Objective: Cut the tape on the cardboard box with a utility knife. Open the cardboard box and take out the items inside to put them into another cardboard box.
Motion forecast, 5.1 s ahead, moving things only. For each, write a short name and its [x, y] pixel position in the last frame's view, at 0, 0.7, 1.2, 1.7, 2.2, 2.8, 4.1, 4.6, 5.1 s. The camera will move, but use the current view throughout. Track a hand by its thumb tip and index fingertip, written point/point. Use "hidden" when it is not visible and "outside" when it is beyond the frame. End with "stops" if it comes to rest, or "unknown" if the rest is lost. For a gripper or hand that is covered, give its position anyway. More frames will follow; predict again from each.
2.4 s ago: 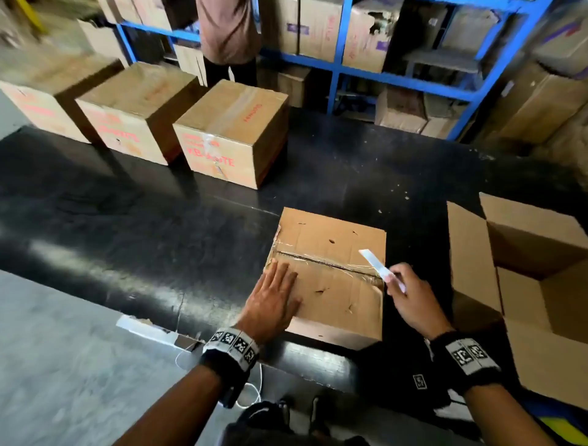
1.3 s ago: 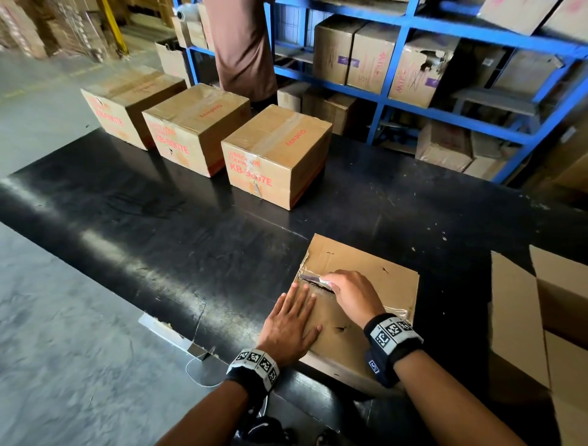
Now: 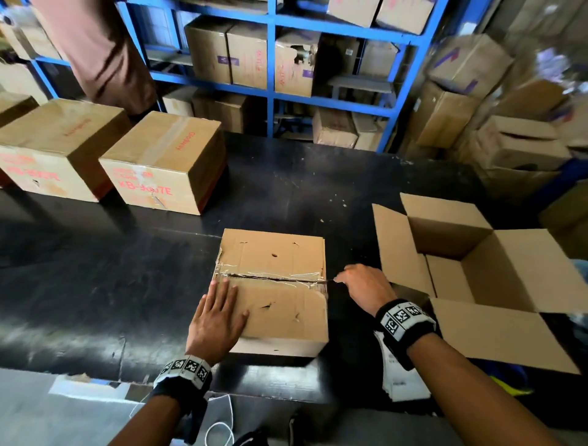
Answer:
white utility knife: [331, 280] [334, 279] [327, 291] [332, 300] [271, 282] [205, 269] [344, 296] [345, 361] [340, 352]
left hand: [245, 310]/[233, 286] [247, 310]/[233, 288] [247, 310]/[233, 287] [247, 310]/[232, 286] [227, 299]/[209, 275] [223, 303]/[214, 283] [224, 302]/[219, 287] [233, 304]/[215, 292] [236, 302]/[217, 289]
right hand: [350, 278]/[333, 279] [341, 292]/[340, 299] [333, 296]/[329, 304] [337, 303]/[333, 302] [281, 288]/[277, 290] [223, 275]/[220, 281] [355, 313]/[351, 306] [347, 358]/[345, 354] [335, 289]/[333, 288]

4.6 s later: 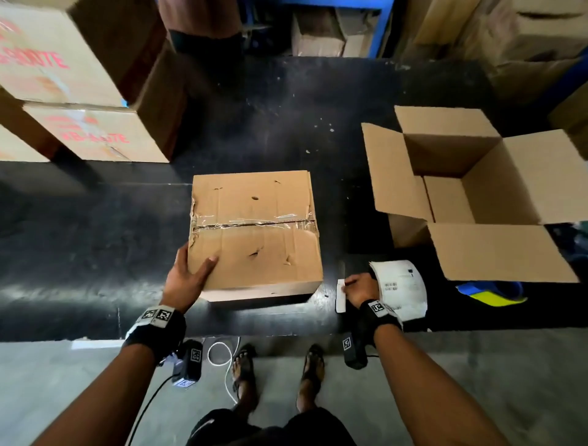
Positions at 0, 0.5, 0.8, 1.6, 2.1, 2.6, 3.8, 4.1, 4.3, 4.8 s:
worn cardboard box with torn tape: [255, 234] [258, 233] [257, 234] [263, 239] [269, 240] [265, 242] [271, 266] [272, 257] [271, 240] [272, 245]
left hand: [215, 256]/[196, 246] [216, 255]/[197, 243] [207, 251]/[197, 243] [195, 248]/[191, 236] [206, 238]/[205, 243] [183, 236]/[192, 257] [259, 280]/[248, 241] [256, 273]/[253, 249] [255, 272]/[260, 250] [260, 267]/[268, 257]
right hand: [344, 291]/[341, 287] [324, 228]/[323, 226] [309, 230]/[312, 233] [315, 236]/[316, 236] [316, 241]/[319, 228] [318, 237]/[320, 227] [292, 244]/[290, 232] [292, 217]/[289, 181] [290, 173]/[294, 142] [286, 183]/[290, 173]

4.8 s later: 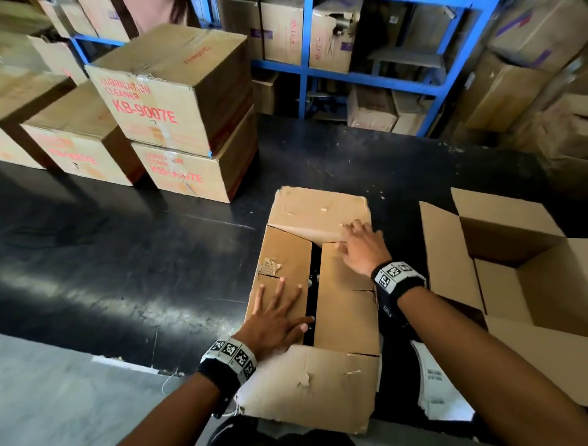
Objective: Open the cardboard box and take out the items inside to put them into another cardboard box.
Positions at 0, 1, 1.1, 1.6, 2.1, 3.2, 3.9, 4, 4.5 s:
worn cardboard box with torn tape: [315, 303] [307, 307] [311, 306] [307, 305] [308, 299] [308, 290] stops
white and green packet: hidden [287, 309] [287, 309] [287, 309] [287, 309] [298, 290] [300, 285] [302, 284] [311, 268]
white and green packet: hidden hidden hidden [333, 302] [333, 302] [329, 292] [329, 288] [329, 282] [353, 257]
left hand: [307, 327]/[312, 316] [263, 317]/[243, 315] [255, 310]/[244, 314] [242, 300]/[236, 307] [248, 295]/[245, 309] [311, 272]/[301, 270] [308, 289]/[292, 279] [312, 282]/[291, 270] [317, 250]/[288, 231]
right hand: [341, 246]/[344, 236] [311, 328]/[318, 326] [305, 322]/[313, 322] [416, 313]/[420, 316] [369, 320]/[369, 319] [325, 272]/[332, 277] [322, 283]/[340, 269] [321, 276]/[344, 258] [341, 245]/[355, 232]

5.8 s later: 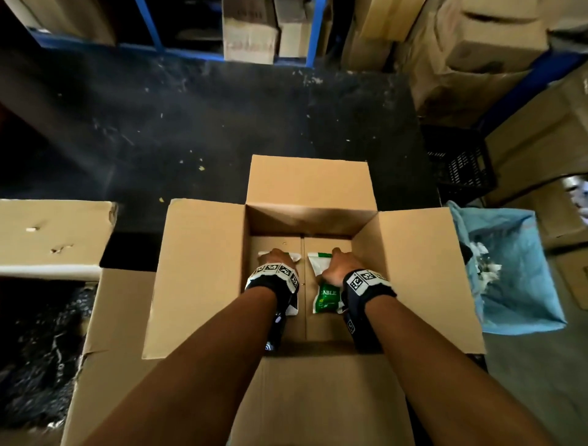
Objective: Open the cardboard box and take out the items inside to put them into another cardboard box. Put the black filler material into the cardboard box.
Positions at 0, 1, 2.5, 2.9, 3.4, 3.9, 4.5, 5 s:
white and green packet: [326, 283] [337, 293] stops
bundle of black bubble-wrap filler: hidden [430, 384] [445, 303] [446, 327] [428, 353] [540, 408] outside [352, 263]
left hand: [291, 276]/[276, 264] [374, 282]/[343, 259] [469, 335]/[415, 307] [433, 337]/[403, 323] [432, 378]/[415, 352] [541, 411]/[521, 384] outside [339, 254]/[316, 213]
right hand: [315, 278]/[334, 258] [391, 260]/[397, 241] [418, 267]/[405, 238] [437, 313]/[407, 282] [428, 363]/[415, 350] [529, 390]/[527, 384] outside [346, 235]/[338, 219]

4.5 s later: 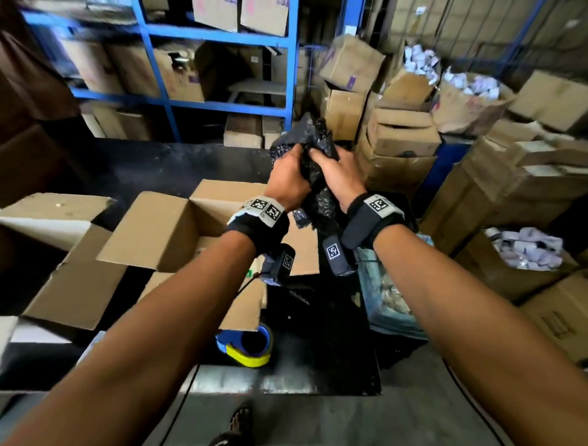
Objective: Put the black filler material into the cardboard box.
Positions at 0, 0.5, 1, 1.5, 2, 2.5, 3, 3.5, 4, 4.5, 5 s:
clean plain cardboard box: [207, 244] [207, 244] [207, 244] [207, 244] [220, 245] [209, 247] [212, 248] [219, 248] [229, 257] stops
bundle of black bubble-wrap filler: [308, 167] [218, 196] [226, 231] [232, 231] [221, 240] [221, 240] [221, 240] [221, 240] [208, 237] [220, 235] [219, 241]
small black bubble-wrap scrap: [299, 297] [299, 297] [299, 297] [299, 297] [299, 297] [299, 297] [297, 288] [306, 186] [226, 225] hidden hidden
left hand: [319, 171]/[310, 157] [217, 198]/[211, 181] [209, 252]/[211, 238] [243, 249]/[235, 235] [307, 271]/[282, 239] [260, 251]/[259, 243] [260, 249]/[262, 244] [293, 276]/[284, 258] [202, 233]/[200, 233] [224, 204]/[221, 180] [216, 208]/[223, 207]
right hand: [309, 152]/[308, 149] [217, 183]/[219, 182] [232, 226]/[248, 221] [282, 224]/[279, 225] [310, 227]/[303, 227] [298, 273]/[296, 261] [309, 290]/[305, 290] [315, 194]/[315, 195] [221, 235]/[232, 220] [240, 205]/[246, 191] [241, 211]/[234, 212]

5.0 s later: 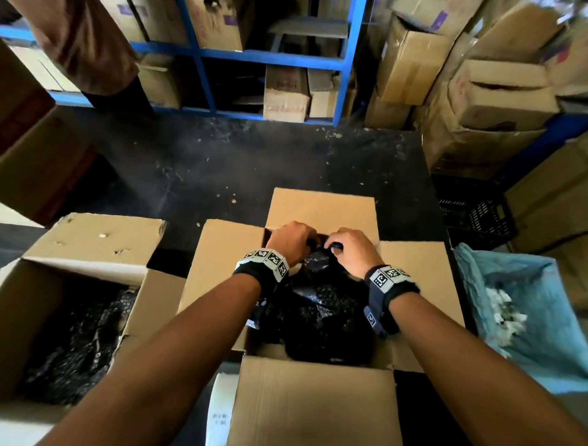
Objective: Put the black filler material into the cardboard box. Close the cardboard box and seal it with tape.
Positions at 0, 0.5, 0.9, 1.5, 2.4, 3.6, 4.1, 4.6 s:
clean plain cardboard box: [320, 308] [320, 308] [320, 308] [320, 308] [321, 316] [319, 326] [321, 316] [321, 299]
bundle of black bubble-wrap filler: [320, 303] [326, 309] [320, 290] [318, 308] [318, 309] hidden hidden hidden
left hand: [307, 246]/[314, 242] [303, 319]/[318, 277] [284, 249]/[284, 243] [298, 269]/[294, 263] [241, 266]/[243, 240] [243, 364]/[263, 343] [257, 371]/[263, 350] [290, 324]/[267, 282]
right hand: [339, 248]/[328, 249] [335, 326]/[328, 288] [356, 261]/[352, 259] [335, 288]/[330, 276] [380, 267]/[379, 263] [406, 390]/[373, 360] [382, 385]/[376, 364] [367, 332]/[384, 293]

